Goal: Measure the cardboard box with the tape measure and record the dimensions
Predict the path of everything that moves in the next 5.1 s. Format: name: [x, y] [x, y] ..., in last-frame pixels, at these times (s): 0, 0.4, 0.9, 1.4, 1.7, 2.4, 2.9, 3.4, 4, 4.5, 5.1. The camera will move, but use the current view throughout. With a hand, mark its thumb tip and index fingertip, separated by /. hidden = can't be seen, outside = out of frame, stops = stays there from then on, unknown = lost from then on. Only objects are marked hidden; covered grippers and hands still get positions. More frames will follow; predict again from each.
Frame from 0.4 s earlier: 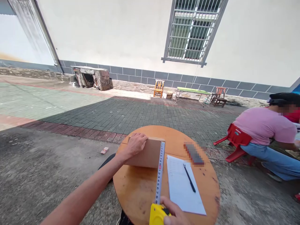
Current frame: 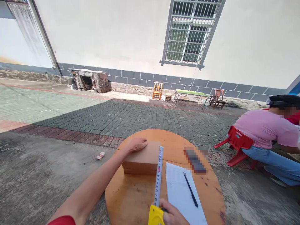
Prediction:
yellow tape measure: [149, 216] [145, 196] [146, 200] [147, 203] outside outside [142, 154] [140, 156] stops
black pen: [191, 190] [191, 190] [191, 190] [191, 190] [191, 190] [191, 190] [191, 190] [191, 190] [186, 181] [200, 189] outside
left hand: [148, 144]/[147, 141] [129, 159]/[132, 153] [129, 169]/[134, 164] [129, 169]/[132, 163] [128, 162]/[129, 154] [136, 221]/[141, 219] [118, 219]/[124, 216] [125, 184]/[120, 170] [120, 183]/[109, 170] outside outside

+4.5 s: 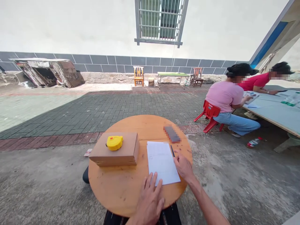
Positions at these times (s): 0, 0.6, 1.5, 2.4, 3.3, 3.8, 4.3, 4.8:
black pen: [173, 154] [203, 171] [192, 169] [183, 165] [174, 159] stops
left hand: [160, 198]/[163, 181] [153, 199]/[157, 186] [150, 199]/[154, 189] [158, 190]/[164, 185] [162, 175]/[166, 169] stops
right hand: [175, 158]/[172, 153] [197, 171]/[196, 166] [184, 166]/[183, 169] [174, 163]/[173, 164] [168, 159]/[166, 160] stops

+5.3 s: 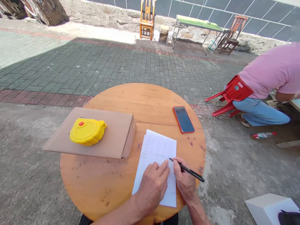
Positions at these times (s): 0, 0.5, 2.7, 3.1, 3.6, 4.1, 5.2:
right hand: [176, 161]/[172, 161] [175, 161]/[171, 161] [186, 165]/[180, 165] [181, 161]/[178, 162] [180, 160]/[177, 161] stops

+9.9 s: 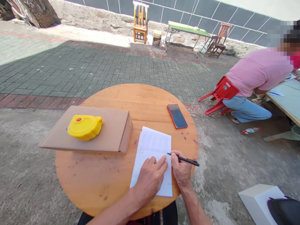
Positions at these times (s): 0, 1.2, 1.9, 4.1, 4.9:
black pen: [183, 159] [174, 152] stops
left hand: [161, 169]/[166, 165] [132, 193]/[137, 180] [137, 198]/[140, 184] unknown
right hand: [173, 153]/[170, 154] [183, 164]/[175, 151] [182, 166]/[174, 154] unknown

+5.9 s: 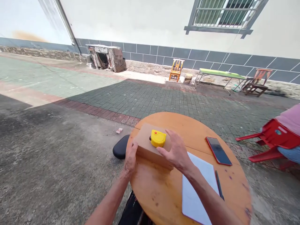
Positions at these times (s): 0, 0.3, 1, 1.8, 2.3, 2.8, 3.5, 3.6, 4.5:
brown cardboard box: [154, 147] [158, 146] [160, 143] [162, 150] [163, 152] stops
yellow tape measure: [158, 138] [166, 134] [187, 135] [189, 137] [189, 137] [189, 137] [205, 146] [216, 168] outside
left hand: [135, 142]/[138, 139] [141, 146]/[143, 143] [136, 141]/[139, 137] [144, 158]/[140, 149] [138, 178]/[131, 165] [141, 193]/[138, 178] unknown
right hand: [159, 146]/[164, 130] [161, 138]/[165, 130] [184, 138]/[187, 132] [183, 168]/[187, 154] [243, 199]/[237, 195] [223, 178]/[217, 177] [204, 148]/[201, 141] [222, 170]/[209, 157] outside

